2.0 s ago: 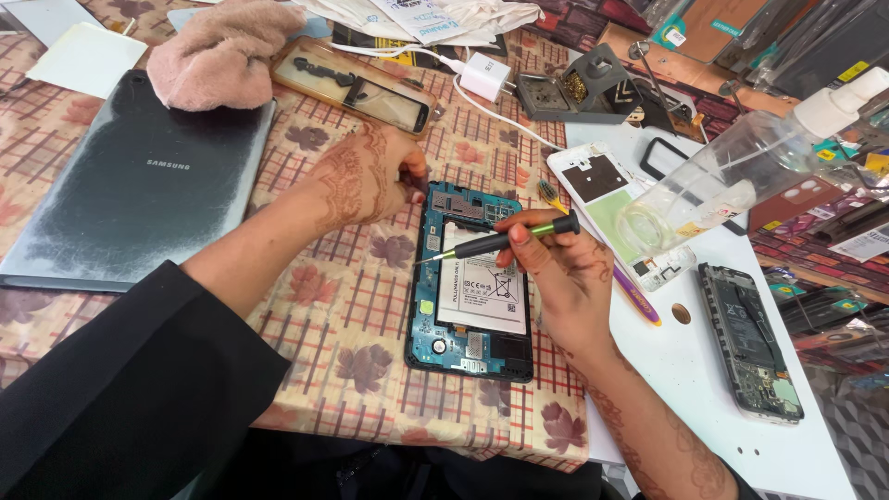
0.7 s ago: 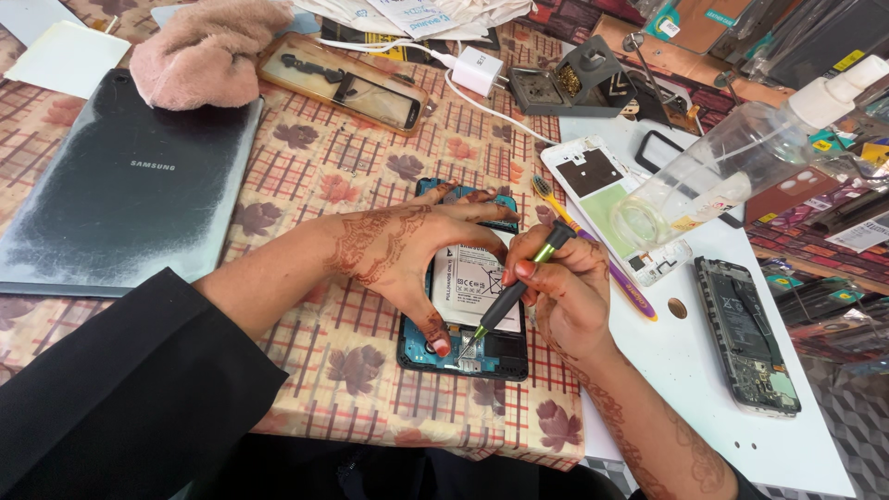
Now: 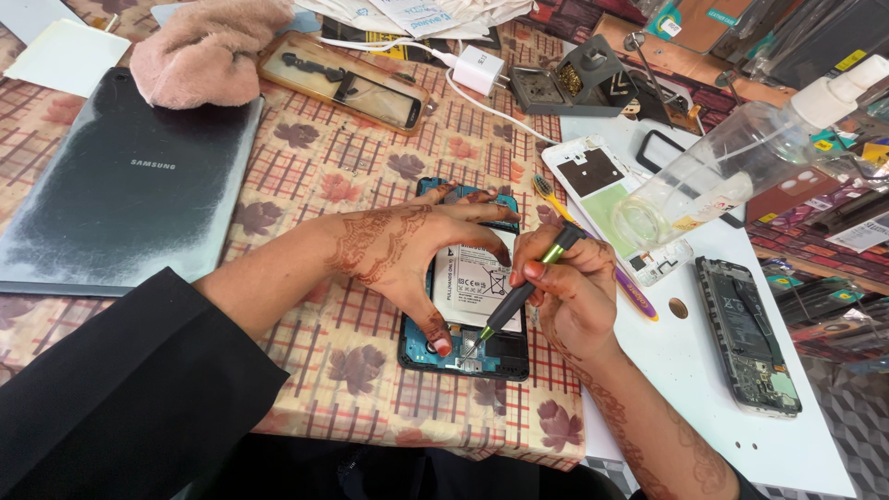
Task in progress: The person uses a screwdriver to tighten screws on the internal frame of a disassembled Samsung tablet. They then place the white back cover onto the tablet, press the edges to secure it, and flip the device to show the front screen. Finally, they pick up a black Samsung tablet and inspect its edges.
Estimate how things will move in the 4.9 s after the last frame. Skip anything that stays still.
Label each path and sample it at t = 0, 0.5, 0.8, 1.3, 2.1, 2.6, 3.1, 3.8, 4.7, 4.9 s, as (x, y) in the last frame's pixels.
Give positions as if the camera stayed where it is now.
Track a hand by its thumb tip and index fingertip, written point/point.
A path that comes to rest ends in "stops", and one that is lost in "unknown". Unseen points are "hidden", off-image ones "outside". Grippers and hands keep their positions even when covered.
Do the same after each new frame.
black and green precision screwdriver: (526, 287) (526, 288) (525, 288) (526, 290) (528, 293) (529, 292) (524, 293) (567, 279) (564, 349) (555, 353)
left hand: (427, 353)/(499, 257) (427, 352)/(498, 259) (426, 354)/(497, 260) (427, 354)/(498, 261) (428, 354)/(496, 262) (429, 352)/(497, 258) (429, 371)/(475, 327) (443, 363)/(454, 344) (440, 347)/(462, 327) (439, 344)/(459, 331)
right hand: (539, 268)/(526, 274) (539, 269)/(524, 274) (540, 271)/(524, 274) (538, 273)/(524, 278) (538, 276)/(523, 278) (538, 276)/(525, 278) (530, 278)/(519, 280) (595, 252)/(573, 267) (533, 359)/(531, 335) (524, 365)/(522, 344)

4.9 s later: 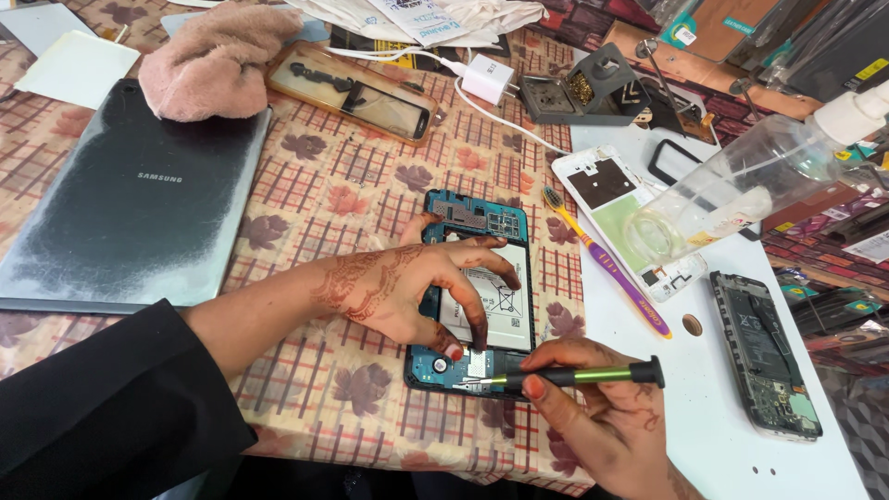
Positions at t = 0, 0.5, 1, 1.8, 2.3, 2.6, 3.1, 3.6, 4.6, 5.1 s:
black and green precision screwdriver: (567, 376) (574, 378) (574, 377) (572, 376) (570, 376) (569, 377) (565, 379) (520, 352) (523, 363) (523, 371)
left hand: (448, 365)/(468, 352) (449, 368)/(469, 348) (449, 369)/(469, 349) (448, 369)/(468, 349) (449, 369)/(469, 349) (446, 368)/(466, 348) (446, 371)/(466, 353) (447, 376)/(479, 346) (435, 386)/(531, 311) (441, 392)/(538, 316)
right hand: (535, 388)/(533, 366) (543, 388)/(542, 365) (544, 387)/(543, 364) (541, 386)/(543, 363) (540, 385)/(543, 364) (540, 386)/(540, 362) (528, 389)/(526, 372) (497, 378)/(553, 287) (515, 389)/(575, 349) (492, 401)/(575, 344)

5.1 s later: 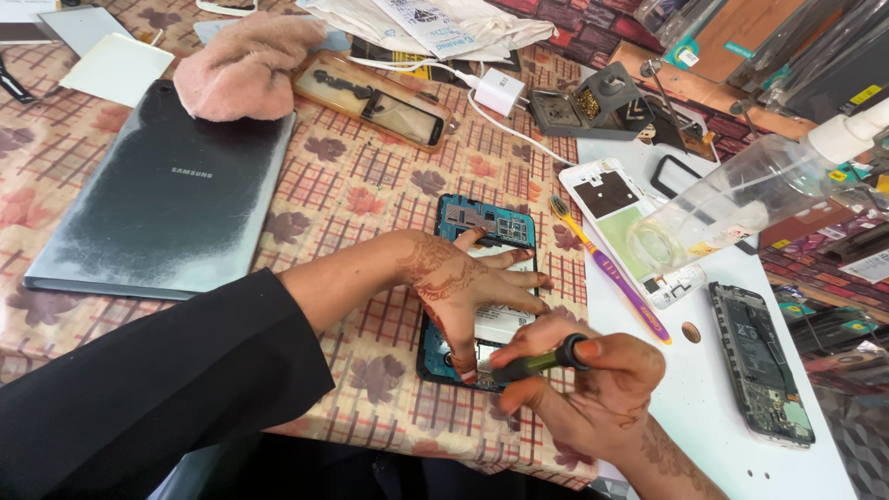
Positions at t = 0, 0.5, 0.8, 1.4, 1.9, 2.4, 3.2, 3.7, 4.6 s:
black and green precision screwdriver: (536, 362) (544, 370) (546, 374) (546, 366) (551, 369) (553, 357) (557, 339) (599, 292) (573, 297)
left hand: (453, 385)/(547, 316) (453, 380)/(545, 316) (456, 387)/(551, 319) (473, 287)/(533, 245) (428, 295)/(490, 237) (364, 158)/(385, 163) (392, 190)/(388, 174) (480, 308)/(492, 291) (475, 288)/(486, 266)
right hand: (505, 392)/(587, 337) (521, 389)/(593, 338) (509, 403)/(594, 346) (522, 383)/(537, 356) (534, 389)/(528, 367) (552, 372)/(618, 330) (540, 358)/(623, 306) (585, 302)/(652, 282) (560, 305)/(616, 277)

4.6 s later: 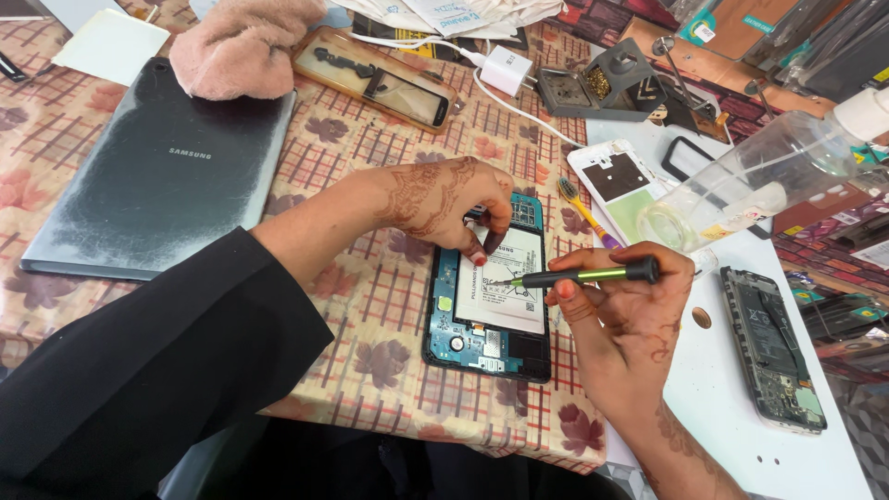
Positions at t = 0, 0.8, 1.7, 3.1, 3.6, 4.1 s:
black and green precision screwdriver: (576, 276) (591, 335) (593, 336) (577, 309) stops
left hand: (476, 268)/(488, 247) (470, 315)/(538, 208) (469, 315)/(537, 212) (472, 316)/(532, 213) stops
right hand: (563, 285)/(621, 256) (587, 336)/(642, 301) (589, 340)/(644, 303) (600, 308)/(610, 250) stops

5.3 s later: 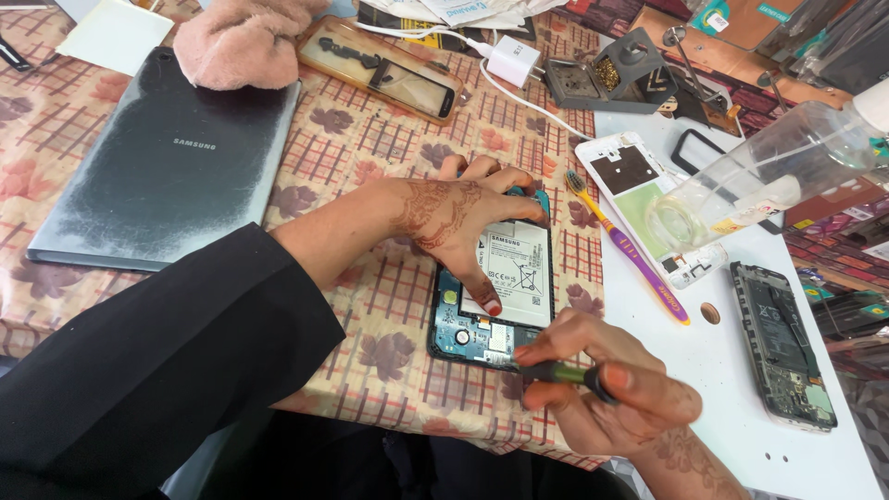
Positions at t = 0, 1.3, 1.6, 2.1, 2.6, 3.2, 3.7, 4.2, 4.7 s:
black and green precision screwdriver: (564, 374) (591, 346) (596, 350) (598, 355) (595, 353) (585, 362) (579, 341) (598, 275) (566, 246)
left hand: (474, 318)/(537, 224) (393, 156)/(412, 148) (378, 152)/(398, 150) (372, 172)/(387, 159) (412, 185)/(426, 168) (475, 275)/(515, 182) (492, 362)/(569, 269) (493, 354)/(565, 265) (452, 222)/(462, 180)
right hand: (532, 385)/(614, 357) (619, 355)/(678, 327) (590, 346)/(680, 327) (580, 360)/(674, 331) (575, 360)/(680, 342) (577, 383)/(658, 354) (558, 343)/(608, 326) (581, 272)/(666, 215) (563, 252)/(590, 218)

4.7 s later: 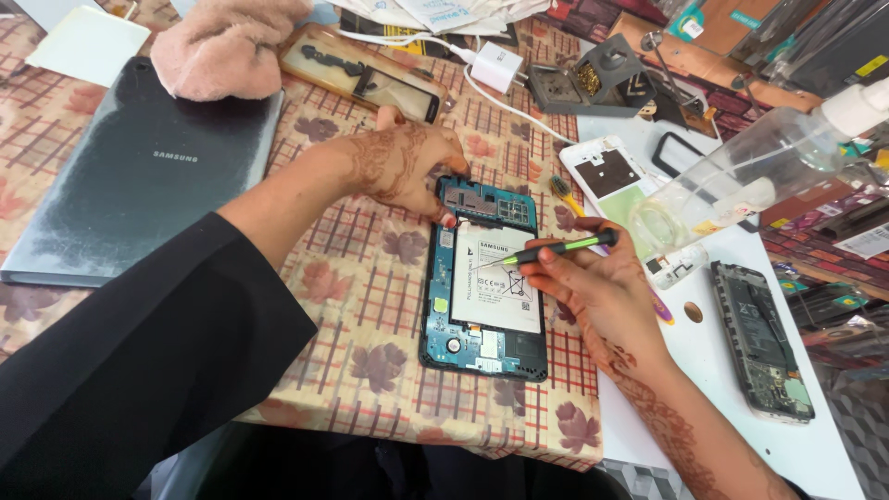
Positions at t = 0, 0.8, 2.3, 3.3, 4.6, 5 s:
black and green precision screwdriver: (551, 250) (502, 174) (532, 157) stops
left hand: (440, 229)/(449, 187) (383, 149)/(408, 127) (448, 228)/(446, 187) stops
right hand: (549, 256)/(574, 222) (478, 185)/(536, 158) (511, 165)/(571, 121) (507, 165)/(564, 123) stops

